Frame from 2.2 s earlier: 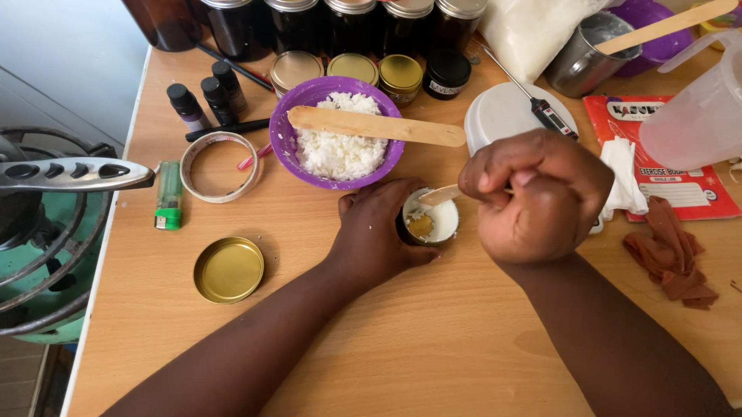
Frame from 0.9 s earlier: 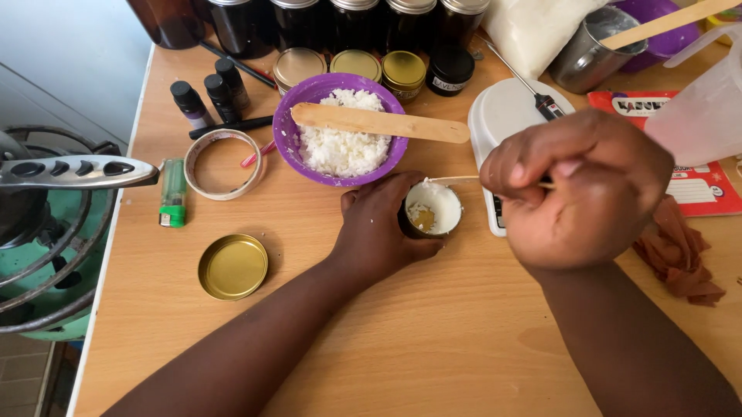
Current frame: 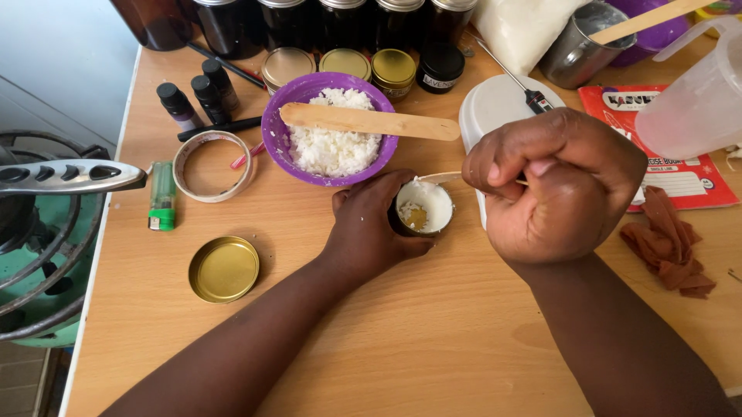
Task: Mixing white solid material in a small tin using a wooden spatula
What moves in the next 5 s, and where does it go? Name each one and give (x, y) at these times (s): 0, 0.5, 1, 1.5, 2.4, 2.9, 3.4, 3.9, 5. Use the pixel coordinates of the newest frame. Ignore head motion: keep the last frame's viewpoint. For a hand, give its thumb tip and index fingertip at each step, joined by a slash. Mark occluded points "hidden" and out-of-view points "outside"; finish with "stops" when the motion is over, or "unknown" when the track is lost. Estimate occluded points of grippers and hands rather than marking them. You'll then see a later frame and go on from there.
flat wooden spatula: (450, 176) (454, 174) (437, 186) (462, 169) (440, 181) (450, 173) (420, 195) (459, 172) (459, 175)
right hand: (533, 172)/(508, 174) (534, 161)/(513, 167) (487, 137)/(476, 151) (541, 110)/(526, 124) (507, 187)/(482, 189) (510, 140)/(499, 149) (470, 170)/(450, 184) (535, 151)/(525, 152) (534, 139)/(521, 146)

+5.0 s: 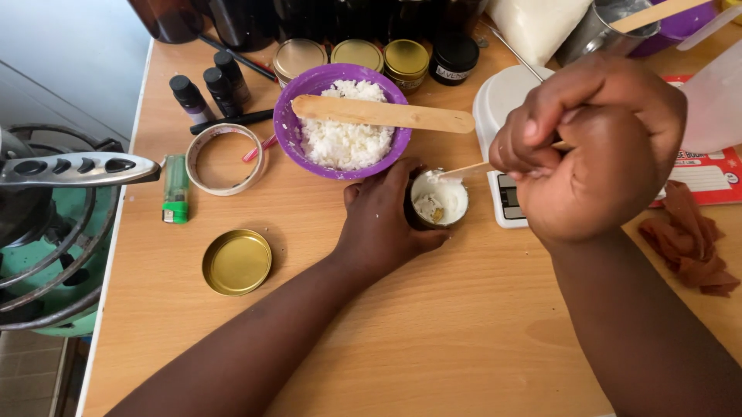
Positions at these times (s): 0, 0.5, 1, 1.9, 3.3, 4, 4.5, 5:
flat wooden spatula: (478, 167) (487, 165) (479, 173) (460, 173) (476, 167) (493, 166) (503, 156) (504, 157)
right hand: (558, 130)/(544, 136) (571, 131)/(561, 134) (548, 125)/(534, 139) (521, 161)/(499, 166) (548, 139)/(539, 145) (578, 110)/(568, 114) (608, 98)/(601, 97) (629, 91)/(617, 98)

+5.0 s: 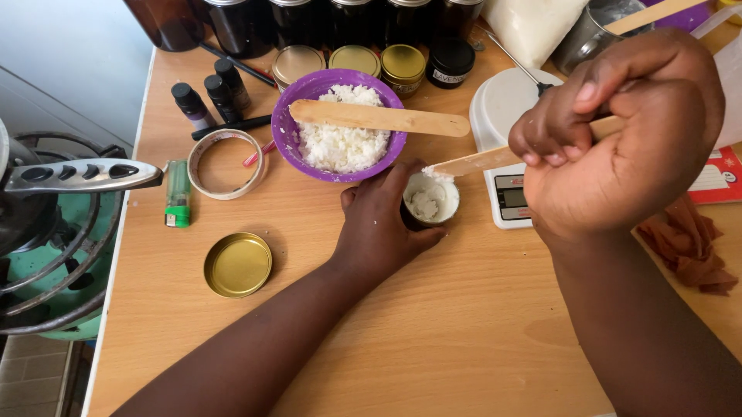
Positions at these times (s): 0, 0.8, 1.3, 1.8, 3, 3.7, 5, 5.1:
flat wooden spatula: (494, 159) (482, 168) (454, 179) (446, 178) (439, 189) (466, 173) (445, 178) (442, 180)
right hand: (612, 94)/(601, 100) (564, 112)/(558, 112) (519, 166)/(505, 183) (502, 180)/(488, 185) (487, 149)/(480, 159) (538, 130)/(527, 144) (498, 174)/(487, 187) (492, 169)/(480, 184)

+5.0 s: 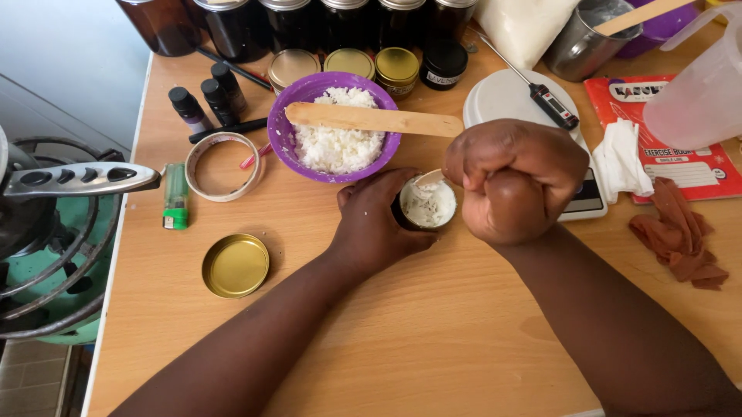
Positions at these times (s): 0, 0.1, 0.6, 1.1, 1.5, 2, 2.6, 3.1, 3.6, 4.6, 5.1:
flat wooden spatula: (436, 176) (433, 178) (444, 164) (430, 182) (452, 167) (449, 169) (450, 168) (439, 181) (435, 177) (432, 183) (452, 167)
right hand: (487, 171)/(477, 183) (481, 166)/(470, 181) (497, 106)/(501, 113) (473, 141)/(468, 149) (518, 125)/(512, 131) (516, 150)/(501, 159) (514, 142)/(502, 154) (476, 134)/(471, 152) (495, 175)/(484, 194) (482, 146)/(484, 153) (513, 129)/(510, 139)

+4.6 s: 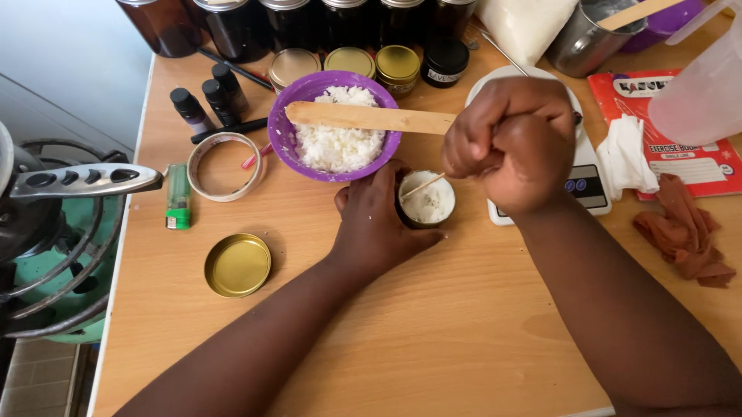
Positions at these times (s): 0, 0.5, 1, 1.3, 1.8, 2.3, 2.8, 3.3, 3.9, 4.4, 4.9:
flat wooden spatula: (431, 182) (451, 166) (437, 173) (436, 174) (447, 166) (465, 138) (499, 139) (518, 184) (494, 196) (502, 153) (501, 167)
left hand: (442, 240)/(407, 174) (440, 237)/(418, 174) (440, 238)/(421, 177) (438, 238)/(421, 175) (442, 240)/(417, 177) (444, 245)/(412, 172) (442, 243)/(420, 175) (445, 242)/(422, 179) (439, 241)/(423, 181) (441, 244)/(419, 180) (447, 252)/(423, 173)
right hand: (482, 144)/(484, 151) (513, 127)/(510, 137) (497, 172)/(482, 184) (481, 166)/(473, 180) (495, 101)/(493, 111) (497, 56)/(485, 36) (492, 137)/(477, 136) (487, 190)/(482, 173) (469, 189)/(454, 189) (479, 156)/(462, 164) (474, 176)/(464, 143)

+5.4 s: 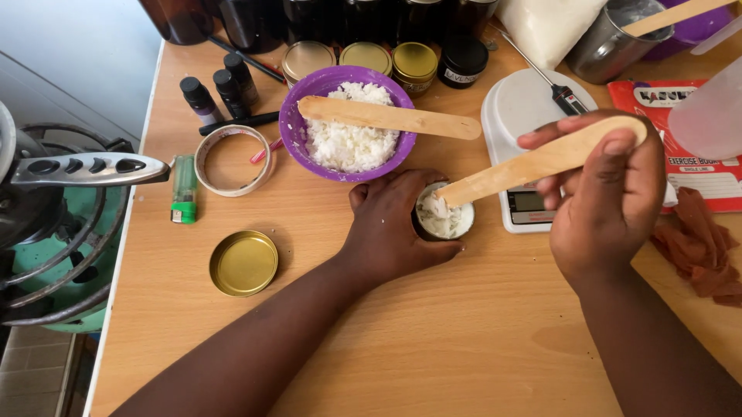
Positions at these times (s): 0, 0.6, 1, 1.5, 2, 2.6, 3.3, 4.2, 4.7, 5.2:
flat wooden spatula: (540, 162) (526, 195) (469, 210) (459, 193) (459, 190) (487, 171) (491, 183) (482, 167) (456, 178) (463, 175)
left hand: (458, 250)/(445, 182) (461, 252)/(441, 182) (455, 255)/(440, 181) (455, 256)/(442, 182) (451, 253)/(428, 168) (452, 247)/(438, 181) (451, 245)/(438, 181) (446, 248)/(441, 174) (452, 246)/(443, 179) (454, 245)/(437, 176)
right hand: (625, 132)/(576, 135) (736, 229)/(614, 220) (634, 342)/(519, 281) (616, 184)/(518, 207) (629, 112)/(526, 172) (685, 107)/(573, 154) (547, 205)/(475, 199) (671, 116)/(562, 162) (560, 208)/(498, 205) (583, 86)/(514, 147)

